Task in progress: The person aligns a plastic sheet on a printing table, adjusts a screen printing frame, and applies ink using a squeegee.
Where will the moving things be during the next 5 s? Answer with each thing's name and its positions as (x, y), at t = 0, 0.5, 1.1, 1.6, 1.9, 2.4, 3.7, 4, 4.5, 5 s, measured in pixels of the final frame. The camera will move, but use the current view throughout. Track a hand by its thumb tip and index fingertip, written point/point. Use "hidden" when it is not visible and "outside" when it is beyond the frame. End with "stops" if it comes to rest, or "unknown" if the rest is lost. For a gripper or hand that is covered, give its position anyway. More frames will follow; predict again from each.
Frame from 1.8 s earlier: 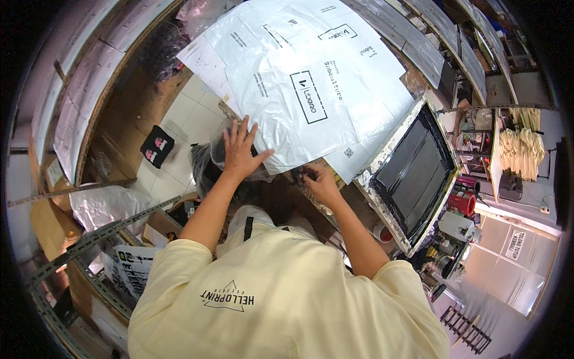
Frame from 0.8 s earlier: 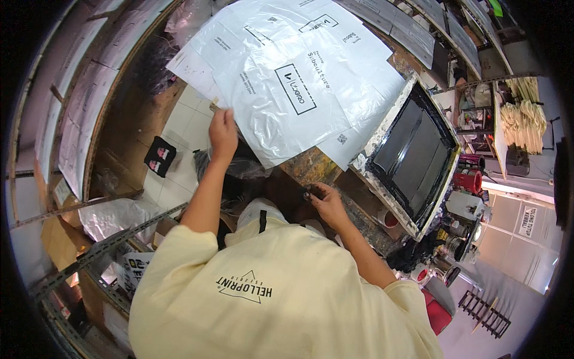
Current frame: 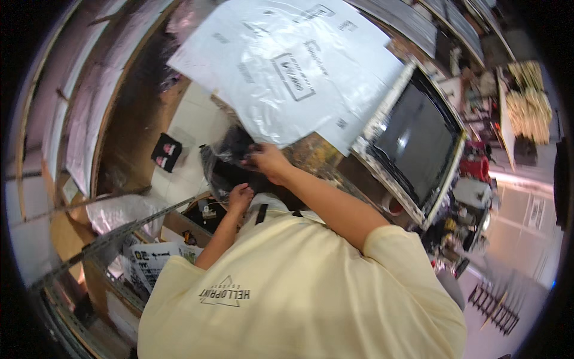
left hand: (247, 188)/(245, 184) (258, 194)/(254, 191) (291, 196)/(285, 192) (283, 199)/(275, 200) (291, 195)/(282, 196) (323, 179)/(309, 176) (324, 169)/(304, 176) (322, 165)/(302, 172) (322, 162)/(300, 168) (323, 159)/(301, 167)
right hand: (246, 160)/(244, 152) (334, 213)/(337, 201) (357, 231)/(359, 222) (353, 214)/(354, 203) (347, 212)/(346, 202) (368, 222)/(373, 215) (368, 219)/(375, 221) (370, 217)/(375, 218) (375, 219)/(377, 217) (376, 218)/(376, 214)

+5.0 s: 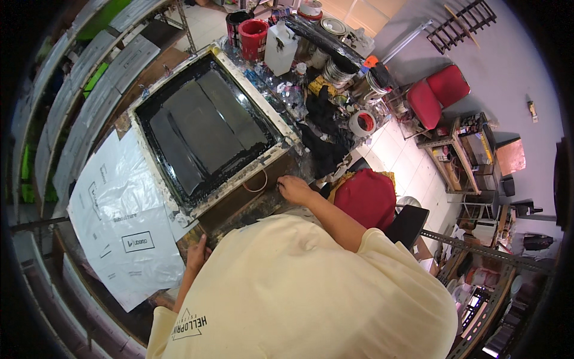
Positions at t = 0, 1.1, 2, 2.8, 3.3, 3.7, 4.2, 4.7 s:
black rag: (323, 156) (316, 145) (305, 157) (303, 162) stops
black rag: (322, 112) (322, 112) (322, 112) (321, 111) (335, 101) (349, 69) (330, 82) (313, 86)
right hand: (280, 187)/(279, 183) (322, 155)/(326, 140) (305, 170)/(308, 150) (331, 115)/(341, 107) (356, 90)/(354, 82) (370, 66)/(369, 58) (345, 70)/(340, 62) (329, 66)/(325, 56)

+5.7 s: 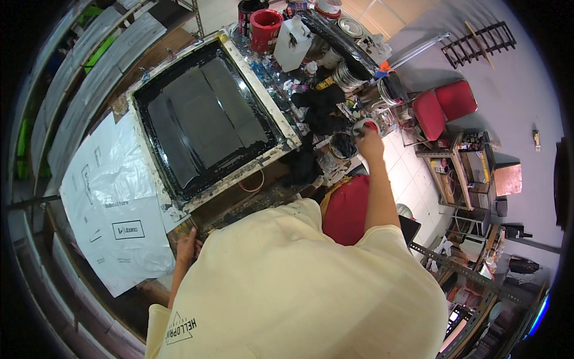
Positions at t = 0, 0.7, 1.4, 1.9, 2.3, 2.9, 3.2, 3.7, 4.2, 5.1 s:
small ink-covered scraper: (355, 135) (356, 136) (187, 161) (182, 165) (183, 162) (186, 165) (177, 152) (180, 155) (195, 144) (348, 142)
left hand: (195, 227)/(199, 244) (198, 226)/(207, 243) (199, 227)/(209, 242) (200, 228)/(211, 243) (200, 227)/(210, 244) (200, 227)/(210, 243) (199, 227)/(210, 243) (200, 228)/(211, 243) (199, 228)/(207, 242) (195, 228)/(200, 243)
right hand: (358, 135)/(361, 127) (359, 139)/(361, 133) (196, 155)/(186, 150) (191, 164)/(182, 162) (190, 161)/(185, 162) (194, 163)/(188, 164) (187, 154)/(182, 154) (186, 152)/(180, 153) (201, 148)/(194, 144) (349, 146)/(355, 138)

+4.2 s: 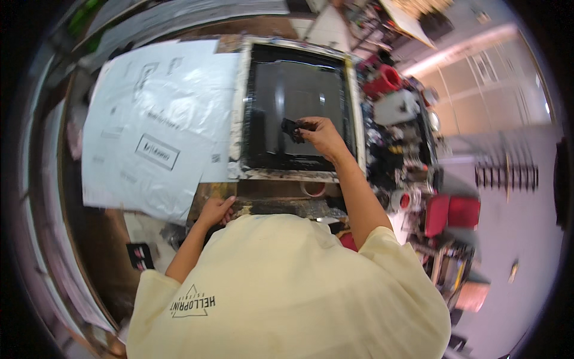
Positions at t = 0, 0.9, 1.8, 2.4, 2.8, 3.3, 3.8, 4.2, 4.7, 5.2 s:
black rag: (380, 160) (380, 160) (380, 160) (379, 162) (388, 170) (343, 196) (274, 195) (273, 198) hidden hidden
small ink-covered scraper: (293, 128) (385, 200) hidden hidden hidden hidden hidden hidden hidden hidden
left hand: (234, 198)/(228, 215) (227, 196)/(219, 212) (217, 181)/(225, 188) (215, 165)/(225, 175) (224, 166)/(226, 167) (238, 168)/(227, 160) (242, 166)/(228, 145) (243, 161)/(229, 138) (233, 154)/(222, 136) (233, 160)/(219, 143)
right hand: (297, 135)/(291, 127) (385, 203)/(391, 200) (346, 206)/(358, 192) (375, 174)/(384, 150) (396, 175)/(402, 165) (354, 205)/(360, 181) (272, 214)/(265, 198) (279, 209)/(271, 196) (276, 149)/(267, 144) (298, 147)/(286, 140)

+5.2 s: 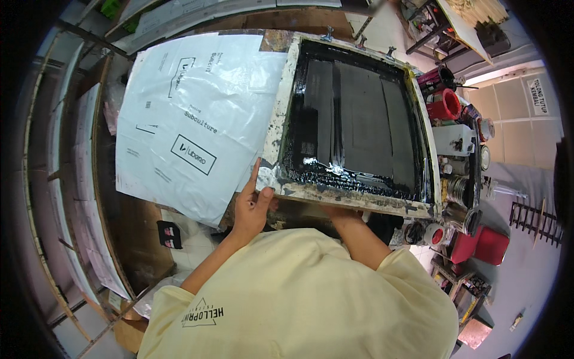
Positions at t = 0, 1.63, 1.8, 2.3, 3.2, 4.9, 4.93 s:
screen printing frame: (357, 124) (354, 129) (356, 129) (349, 132) (343, 129) (350, 123) (349, 123)
small dark squeegee: hidden (474, 222) (474, 222) (474, 222) (469, 213) (300, 188) (299, 188)
left hand: (271, 188)/(259, 161) (266, 178)/(268, 165) (258, 172)/(271, 174) (252, 169)/(268, 176) (245, 169)/(260, 171) (261, 172)/(281, 181) (261, 172)/(280, 181)
right hand: (343, 172)/(332, 162) (317, 221)/(318, 208) (311, 223)/(313, 209) (388, 233)/(389, 229) (470, 219)/(475, 219) (316, 196)/(308, 181) (316, 196)/(307, 180)

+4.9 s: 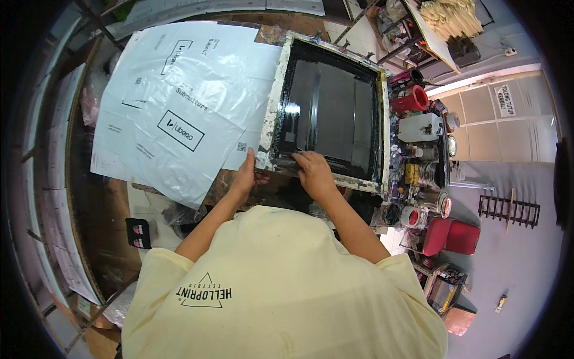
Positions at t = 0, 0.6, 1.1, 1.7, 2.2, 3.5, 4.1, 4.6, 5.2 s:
screen printing frame: (329, 112) (330, 109) (326, 110) (329, 108) (333, 112) (352, 118) (352, 109) (344, 103) (343, 100)
black rag: (292, 196) (292, 196) (292, 196) (292, 196) (292, 196) (302, 188) hidden hidden hidden
small dark squeegee: (289, 161) (286, 160) (292, 113) (293, 86) (305, 134) (311, 148) (311, 147) (313, 154) (313, 152)
left hand: (249, 149)/(265, 162) (249, 152)/(266, 164) (246, 154)/(265, 167) (248, 152)/(264, 163) (267, 159)/(257, 148) (283, 159)/(301, 137) (288, 160)/(301, 134) (280, 169)/(298, 140) (281, 169)/(298, 140)
right hand: (303, 171)/(296, 155) (300, 170)/(293, 155) (301, 124)/(295, 111) (301, 94)/(297, 85) (314, 144)/(309, 125) (297, 205)/(294, 191) (294, 150)/(292, 144) (302, 164)/(302, 158) (302, 165)/(303, 157)

